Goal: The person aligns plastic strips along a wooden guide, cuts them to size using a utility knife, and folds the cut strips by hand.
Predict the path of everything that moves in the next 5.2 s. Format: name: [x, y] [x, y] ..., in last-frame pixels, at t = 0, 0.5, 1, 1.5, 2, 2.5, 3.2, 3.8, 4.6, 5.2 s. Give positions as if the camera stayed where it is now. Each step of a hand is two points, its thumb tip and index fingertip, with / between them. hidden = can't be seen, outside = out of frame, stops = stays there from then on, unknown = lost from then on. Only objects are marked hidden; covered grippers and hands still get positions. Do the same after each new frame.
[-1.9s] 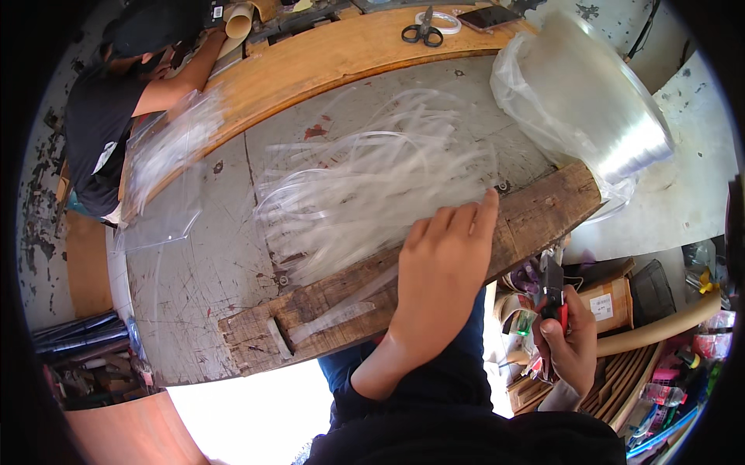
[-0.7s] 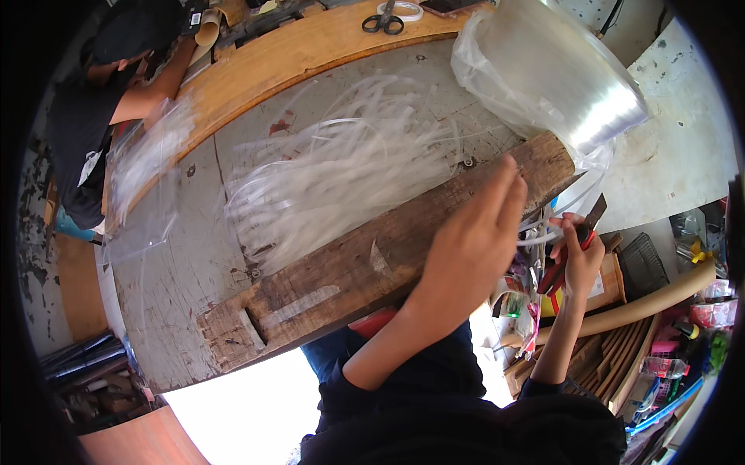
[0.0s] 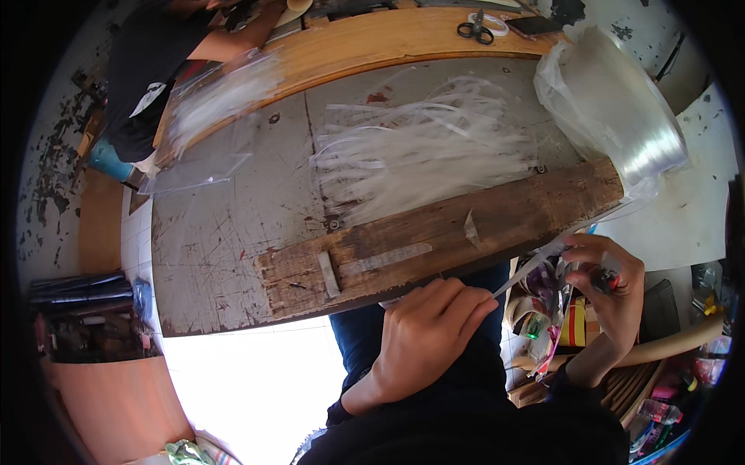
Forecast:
red utility knife: [605, 279] [534, 278] [508, 219] [461, 222] [420, 230] [412, 227] [404, 230] [499, 207] [578, 179] [565, 177]
clear plastic strip: [518, 277] [457, 296] [447, 250] [419, 250] [391, 260] [385, 262] [381, 263] [424, 252] [469, 237] [466, 238]
left hand: [488, 306]/[483, 298] [406, 314]/[396, 302] [259, 273]/[250, 218] [287, 273]/[279, 228] [293, 270]/[293, 237] [296, 272]/[304, 248] [370, 304]/[367, 282] [376, 295]/[366, 274] [371, 301]/[352, 277] [369, 300]/[355, 273]
right hand: [571, 272]/[572, 254] [509, 295]/[503, 277] [478, 246]/[480, 245] [438, 247]/[451, 245] [407, 257]/[438, 248] [397, 258]/[426, 253] [396, 254]/[421, 256] [491, 232]/[488, 207] [561, 203]/[573, 204] [554, 205]/[578, 204]

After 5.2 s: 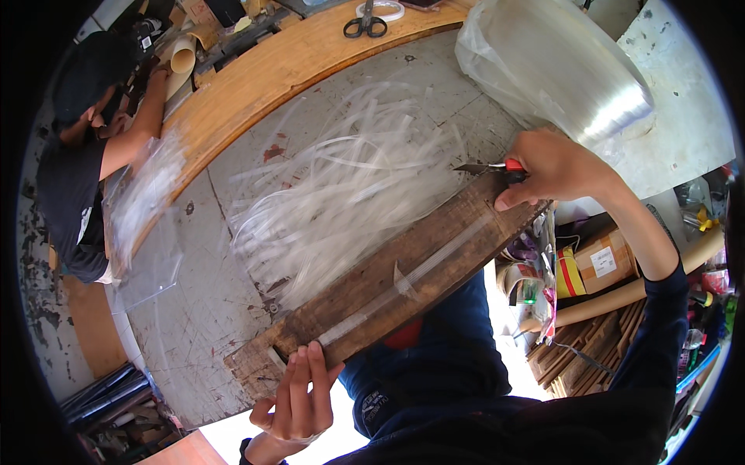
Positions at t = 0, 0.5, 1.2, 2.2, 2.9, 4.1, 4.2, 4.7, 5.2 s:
red utility knife: [511, 167] [506, 167] [501, 176] [519, 262] [521, 271] [523, 257] [518, 255] [521, 252] [538, 243]
clear plastic strip: [407, 282] [406, 279] [392, 291] [395, 298] [402, 301] [387, 290] [386, 289] [390, 291] [397, 290]
left hand: [333, 364]/[309, 348] [341, 363]/[308, 343] [481, 248]/[486, 220] [469, 254]/[482, 226] [483, 253]/[488, 235] [477, 249]/[476, 229] [477, 249]/[476, 228] [475, 250]/[478, 229] [490, 255]/[484, 233]
right hand: [505, 204]/[534, 193] [502, 202]/[530, 195] [497, 207]/[521, 198] [504, 281]/[526, 261] [509, 287]/[528, 263] [503, 258]/[524, 248] [503, 258]/[523, 245] [505, 259]/[525, 245] [522, 240]/[526, 212]

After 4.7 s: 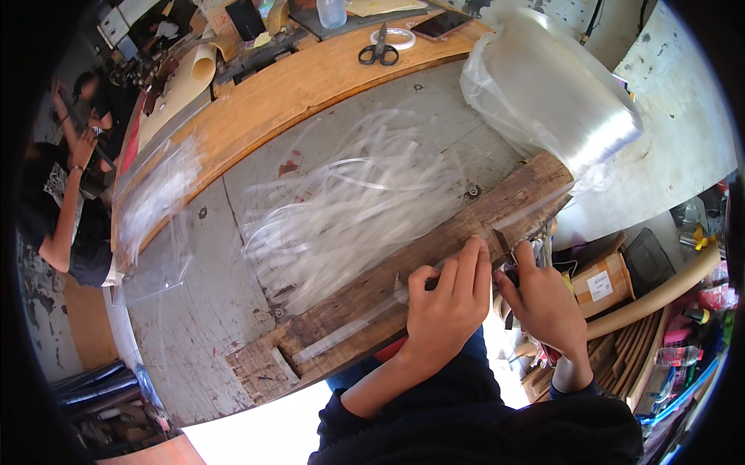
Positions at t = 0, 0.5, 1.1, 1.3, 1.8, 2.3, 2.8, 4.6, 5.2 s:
red utility knife: [514, 270] [531, 262] [528, 234] [535, 232] [519, 225] [525, 214] [327, 342] [397, 317] [474, 313]
clear plastic strip: [390, 302] [411, 296] [428, 278] [436, 277] [421, 285] [418, 291] [332, 345] [379, 309] [393, 299]
left hand: [471, 267]/[475, 247] [485, 272]/[480, 251] [403, 341]/[399, 321] [382, 346]/[368, 322] [328, 358]/[314, 346] [315, 374]/[300, 375] [316, 367]/[295, 364] [330, 376]/[314, 359] [317, 371]/[308, 358]
right hand: [499, 276]/[519, 263] [516, 260]/[521, 233] [505, 249]/[501, 221] [509, 244]/[511, 229] [490, 245]/[492, 234] [494, 225]/[496, 214] [328, 359]/[319, 337] [377, 339]/[377, 311] [460, 328]/[464, 256]

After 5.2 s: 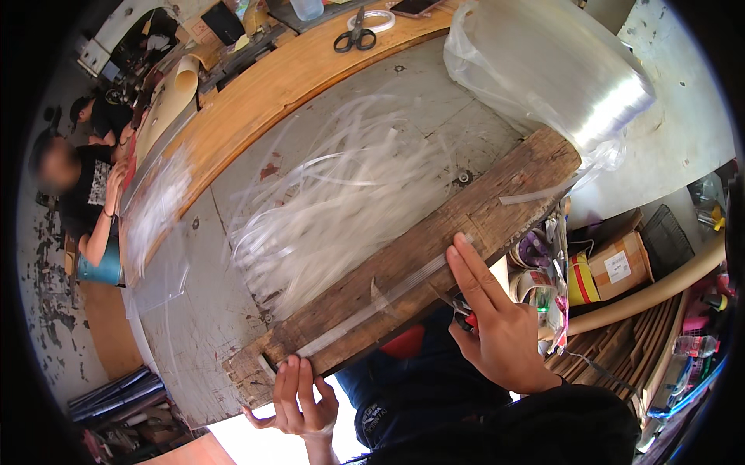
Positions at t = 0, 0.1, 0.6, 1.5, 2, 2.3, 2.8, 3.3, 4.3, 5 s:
red utility knife: [468, 316] [468, 314] [532, 287] [392, 356] [399, 353] [397, 347] [397, 340] [397, 338] [397, 340] [560, 202]
clear plastic strip: [387, 299] [381, 305] [403, 291] [390, 282] [390, 282] [390, 282] [393, 283] [423, 290] hidden hidden
right hand: [455, 330]/[453, 255] [465, 329]/[457, 252] [505, 291]/[503, 249] [390, 366]/[388, 353] [394, 366]/[391, 350] [394, 361]/[393, 347] [392, 351]/[397, 339] [396, 345]/[396, 333] [397, 345]/[398, 335] [557, 218]/[553, 195]

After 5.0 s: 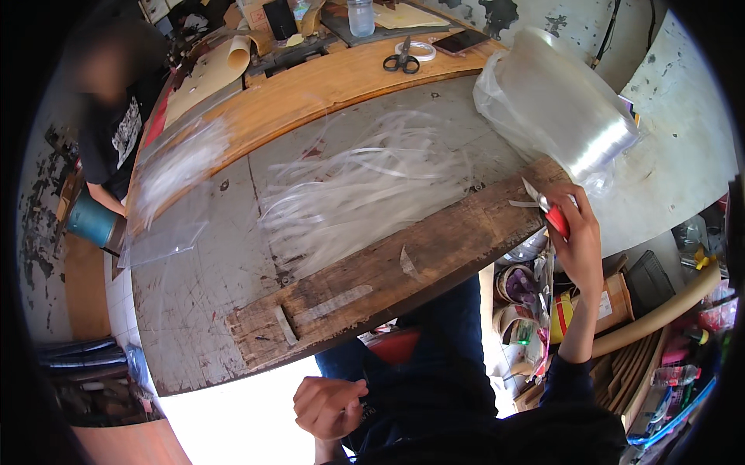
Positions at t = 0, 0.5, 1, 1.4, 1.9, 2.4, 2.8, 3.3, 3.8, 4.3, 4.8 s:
red utility knife: [554, 215] [605, 220] [597, 192] [597, 172] [614, 177] [629, 223] [669, 112] [497, 362] [549, 264] [622, 181] [619, 146]
long clear plastic strip: [530, 205] [589, 203] [575, 199] [581, 192] [602, 161] [620, 175] [642, 95] [424, 271] [462, 356] [489, 310] [480, 282]
left hand: [352, 387]/[358, 385] [355, 389]/[361, 383] [366, 381]/[372, 376] [374, 377]/[382, 369] [360, 382]/[370, 375] [359, 377]/[367, 370] [376, 385]/[382, 378] [432, 348]/[456, 305] [363, 447]/[370, 445] [326, 399]/[331, 405] [359, 381]/[363, 372]
right hand: [551, 230]/[549, 208] [580, 217]/[586, 199] [585, 168]/[588, 175] [589, 148]/[590, 151] [601, 160]/[604, 160] [623, 197]/[622, 205] [681, 86]/[676, 83] [478, 378]/[473, 372] [576, 231]/[549, 221] [640, 148]/[625, 140] [608, 137]/[596, 131]

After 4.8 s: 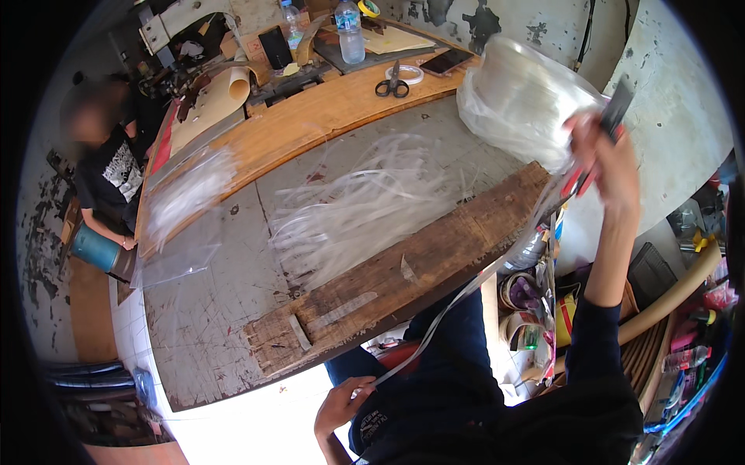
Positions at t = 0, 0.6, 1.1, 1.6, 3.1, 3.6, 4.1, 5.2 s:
red utility knife: [596, 145] [495, 330] [542, 283] [587, 266] [497, 321] [478, 332] [505, 314] [459, 357]
long clear plastic strip: [477, 281] [458, 303] [474, 348] [471, 339] [444, 330] [425, 344] [411, 353] [401, 371]
left hand: [371, 389]/[375, 380] [397, 402]/[405, 409] [376, 430]/[384, 432] [388, 407]/[388, 409] [421, 364]/[415, 365] [399, 362]/[395, 351] [365, 380]/[357, 368] [427, 376]/[427, 361]
right hand: [584, 138]/[574, 134] [488, 352]/[467, 339] [574, 243]/[562, 237] [571, 271]/[580, 258] [475, 336]/[468, 316] [453, 345]/[446, 328] [477, 327]/[473, 309] [434, 376]/[431, 361]

